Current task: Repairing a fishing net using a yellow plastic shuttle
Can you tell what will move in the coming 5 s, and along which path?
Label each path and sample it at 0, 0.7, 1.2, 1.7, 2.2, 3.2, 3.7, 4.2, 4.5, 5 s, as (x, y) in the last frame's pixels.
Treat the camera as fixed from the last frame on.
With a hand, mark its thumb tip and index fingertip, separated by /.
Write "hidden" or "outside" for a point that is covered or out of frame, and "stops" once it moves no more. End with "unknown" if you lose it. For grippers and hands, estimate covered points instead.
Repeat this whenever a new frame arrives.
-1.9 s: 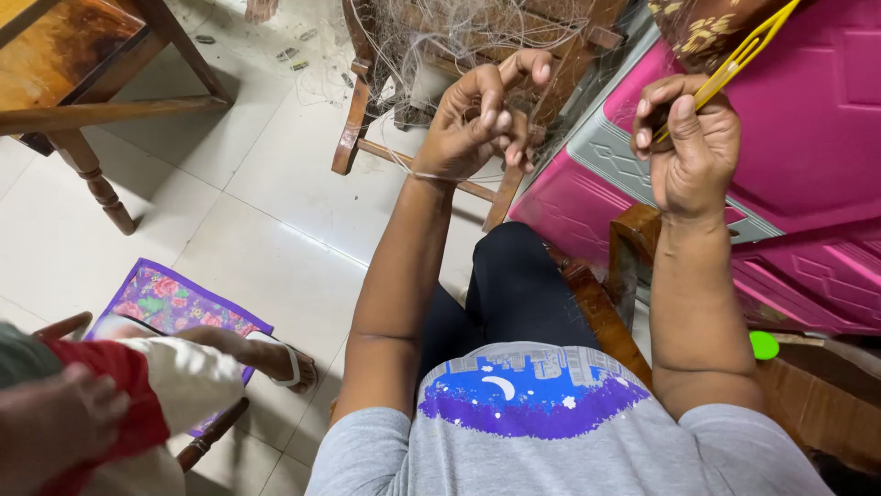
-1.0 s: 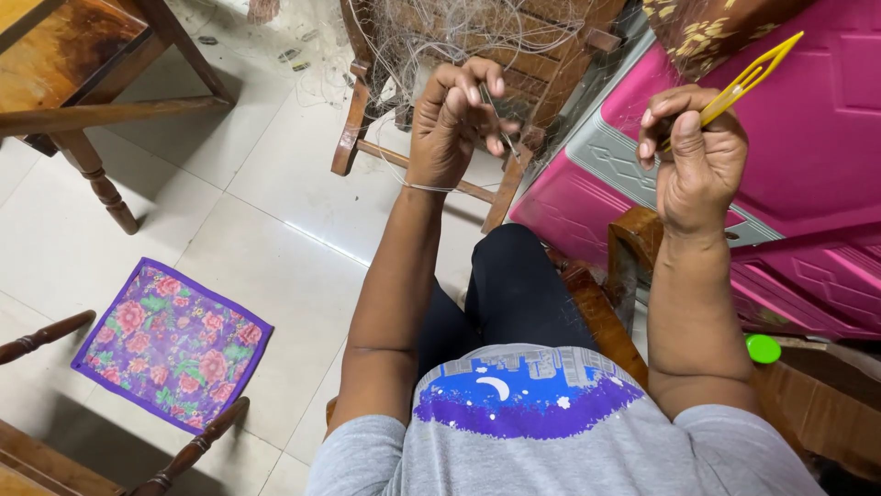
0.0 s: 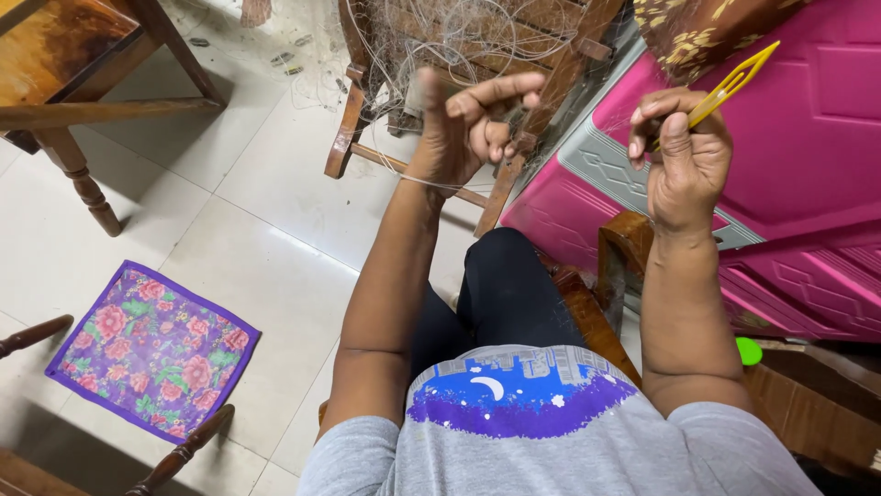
yellow plastic netting shuttle: (709, 102) (696, 85) (698, 97) (686, 17) (600, 43) (467, 262) (431, 361) (624, 133) (597, 135) (593, 114)
left hand: (418, 81)/(538, 83) (536, 103)/(535, 110) (552, 86)/(550, 96) (563, 90)/(581, 85) (544, 103)/(554, 111) (559, 117)/(535, 119) (523, 104)/(533, 112) (466, 134)/(519, 123) (490, 145)/(530, 124) (477, 106)/(544, 124)
right hand: (675, 113)/(654, 116) (656, 110)/(627, 106) (708, 120)/(725, 65) (776, 9)/(712, 1) (662, 41)/(611, 13) (457, 266)/(449, 256) (433, 359)/(411, 362) (618, 156)/(628, 105) (594, 154)/(597, 107) (614, 119)/(599, 106)

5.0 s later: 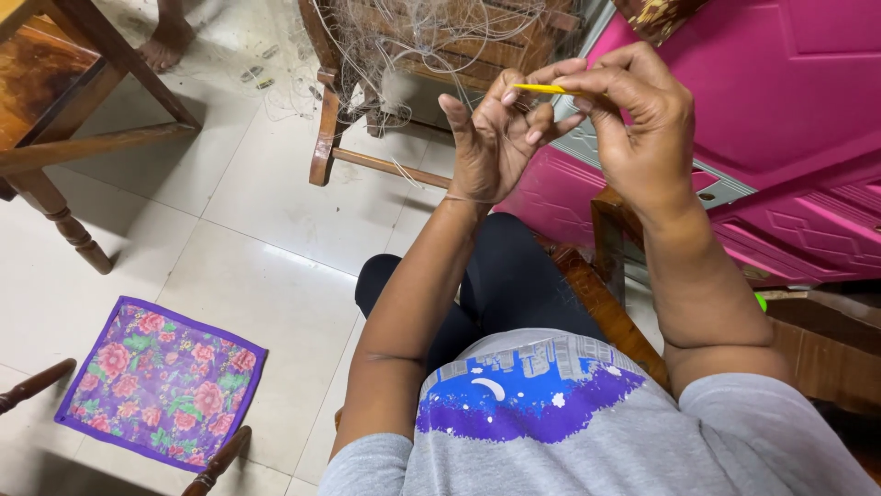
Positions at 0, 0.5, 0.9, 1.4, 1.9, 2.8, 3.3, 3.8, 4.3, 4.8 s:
yellow plastic netting shuttle: (559, 90) (632, 214) (555, 218) (432, 251) (368, 191) (444, 293) (463, 287) (470, 289) (474, 304) outside
translucent nylon fishing net: (420, 36) (418, 32) (423, 32) (423, 33) (431, 33) (439, 34) (434, 34) (430, 26) (430, 12) (422, 8)
left hand: (443, 96)/(513, 106) (487, 94)/(506, 92) (520, 105)/(499, 102) (510, 112)/(492, 111) (507, 112)/(489, 107) (500, 117)/(490, 120) (491, 118)/(483, 122) (499, 98)/(501, 91) (508, 97)/(506, 80) (477, 66)/(516, 73)
right hand: (581, 92)/(564, 80) (596, 208)/(610, 200) (516, 214)/(499, 186) (414, 225)/(404, 178) (345, 174)/(345, 90) (431, 287)/(437, 277) (444, 278)/(458, 276) (449, 273)/(462, 277) (450, 286)/(452, 285) (555, 55)/outside

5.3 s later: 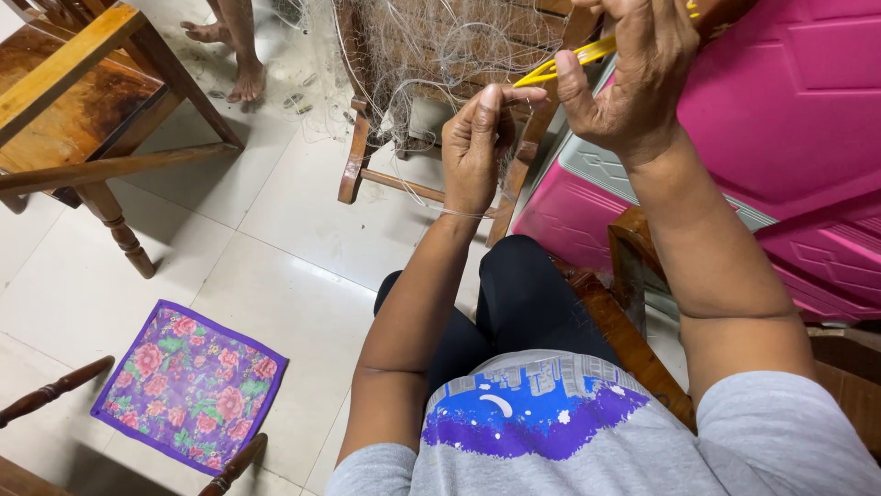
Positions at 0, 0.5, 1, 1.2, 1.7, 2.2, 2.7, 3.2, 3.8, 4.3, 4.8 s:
yellow plastic netting shuttle: (595, 50) (551, 72) (523, 91) (782, 62) (709, 115) (582, 283) (521, 276) (536, 124) (542, 103) (635, 177) (520, 230)
left hand: (491, 91)/(539, 95) (494, 96)/(526, 95) (498, 86)/(519, 73) (499, 70)/(532, 79) (510, 73)/(538, 86) (517, 77)/(529, 94) (475, 89)/(494, 99) (467, 112)/(466, 125) (477, 114)/(479, 121) (495, 125)/(493, 128) (481, 119)/(493, 107)
right hand: (564, 50)/(590, 6) (554, 70)/(554, 27) (508, 74)/(500, 64) (740, 60)/(725, 61) (634, 116)/(626, 122) (542, 261)/(525, 249) (488, 259)/(479, 262) (537, 127)/(525, 107) (508, 124)/(524, 90) (604, 162)/(600, 165) (490, 224)/(467, 203)

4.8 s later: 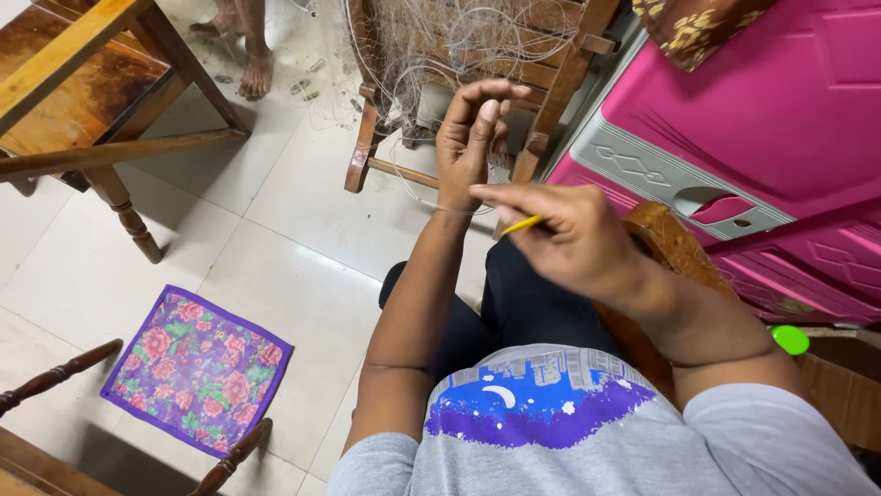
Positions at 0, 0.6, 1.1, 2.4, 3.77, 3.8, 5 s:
yellow plastic netting shuttle: (531, 222) (534, 215) (581, 137) (621, 152) (634, 140) (634, 140) (618, 134)
left hand: (493, 107)/(506, 94) (452, 109)/(472, 88) (492, 130)/(491, 81) (424, 126)/(523, 102) (468, 93)/(481, 93) (470, 95)/(482, 94) (437, 129)/(442, 102)
right hand: (500, 216)/(477, 193) (497, 188)/(478, 186) (544, 129)/(538, 139) (597, 127)/(582, 138) (609, 119)/(595, 129) (609, 118)/(595, 129) (587, 114)/(578, 127)

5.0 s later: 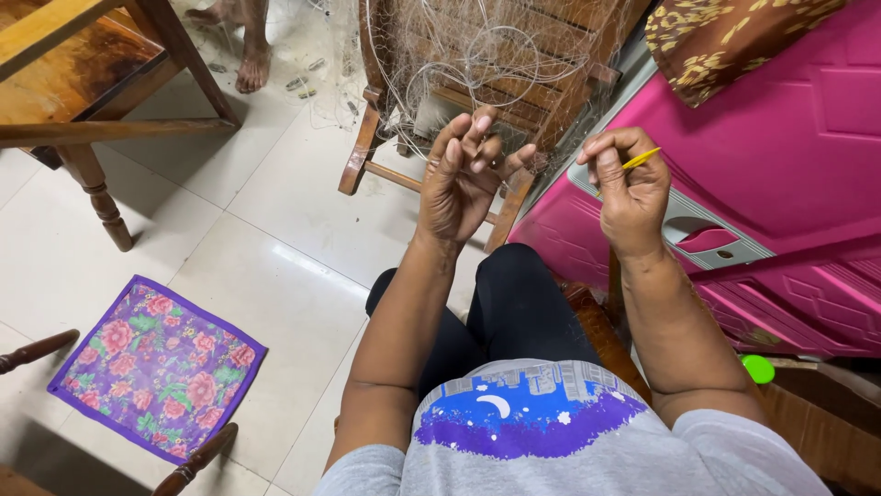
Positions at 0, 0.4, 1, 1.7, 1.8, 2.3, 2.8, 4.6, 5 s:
yellow plastic netting shuttle: (630, 164) (600, 162) (583, 62) (381, 127) (380, 128) (360, 141) hidden hidden (308, 53)
translucent nylon fishing net: (479, 58) (474, 59) (446, 62) (420, 134) (420, 134) (438, 36) (450, 78) (413, 99) (411, 106)
left hand: (455, 143)/(464, 117) (430, 157)/(433, 124) (388, 171)/(381, 117) (365, 192)/(362, 145) (367, 191)/(363, 144) (340, 180)/(345, 131) (376, 169)/(361, 120) (373, 124)/(358, 162) (368, 125)/(353, 161)
right hand: (603, 142)/(592, 153) (570, 146)/(561, 156) (590, 75)/(555, 40) (399, 81)/(397, 108) (396, 86)/(393, 112) (350, 190)/(354, 197) (279, 155)/(271, 145) unknown

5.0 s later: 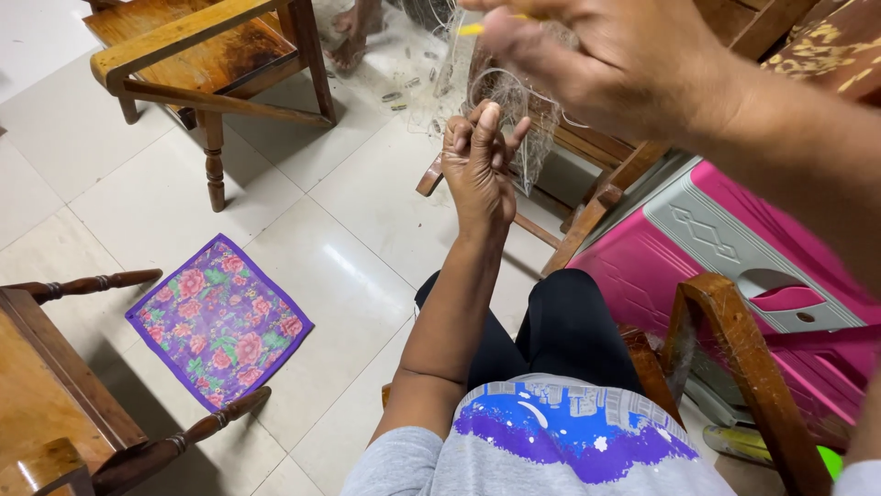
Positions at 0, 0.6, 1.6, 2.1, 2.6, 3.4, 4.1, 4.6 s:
yellow plastic netting shuttle: (496, 23) (574, 83) (513, 217) (535, 247) (530, 281) (530, 268) (580, 133) (571, 137)
translucent nylon fishing net: (530, 103) (563, 27) (577, 52) (577, 58) (575, 61) stops
left hand: (489, 113)/(466, 144) (488, 108)/(466, 141) (494, 96)/(471, 126) (489, 100)/(462, 128) (483, 115)/(462, 138) (501, 136)/(471, 144) (456, 185)/(478, 157) (451, 181)/(488, 157)
right hand: (516, 18)/(468, 8) (530, 76)/(541, 68) (516, 254)/(520, 234) (507, 242)/(494, 220) (488, 287)/(464, 268) (490, 282)/(467, 259) (584, 139)/(552, 129) (549, 136)/(549, 134)

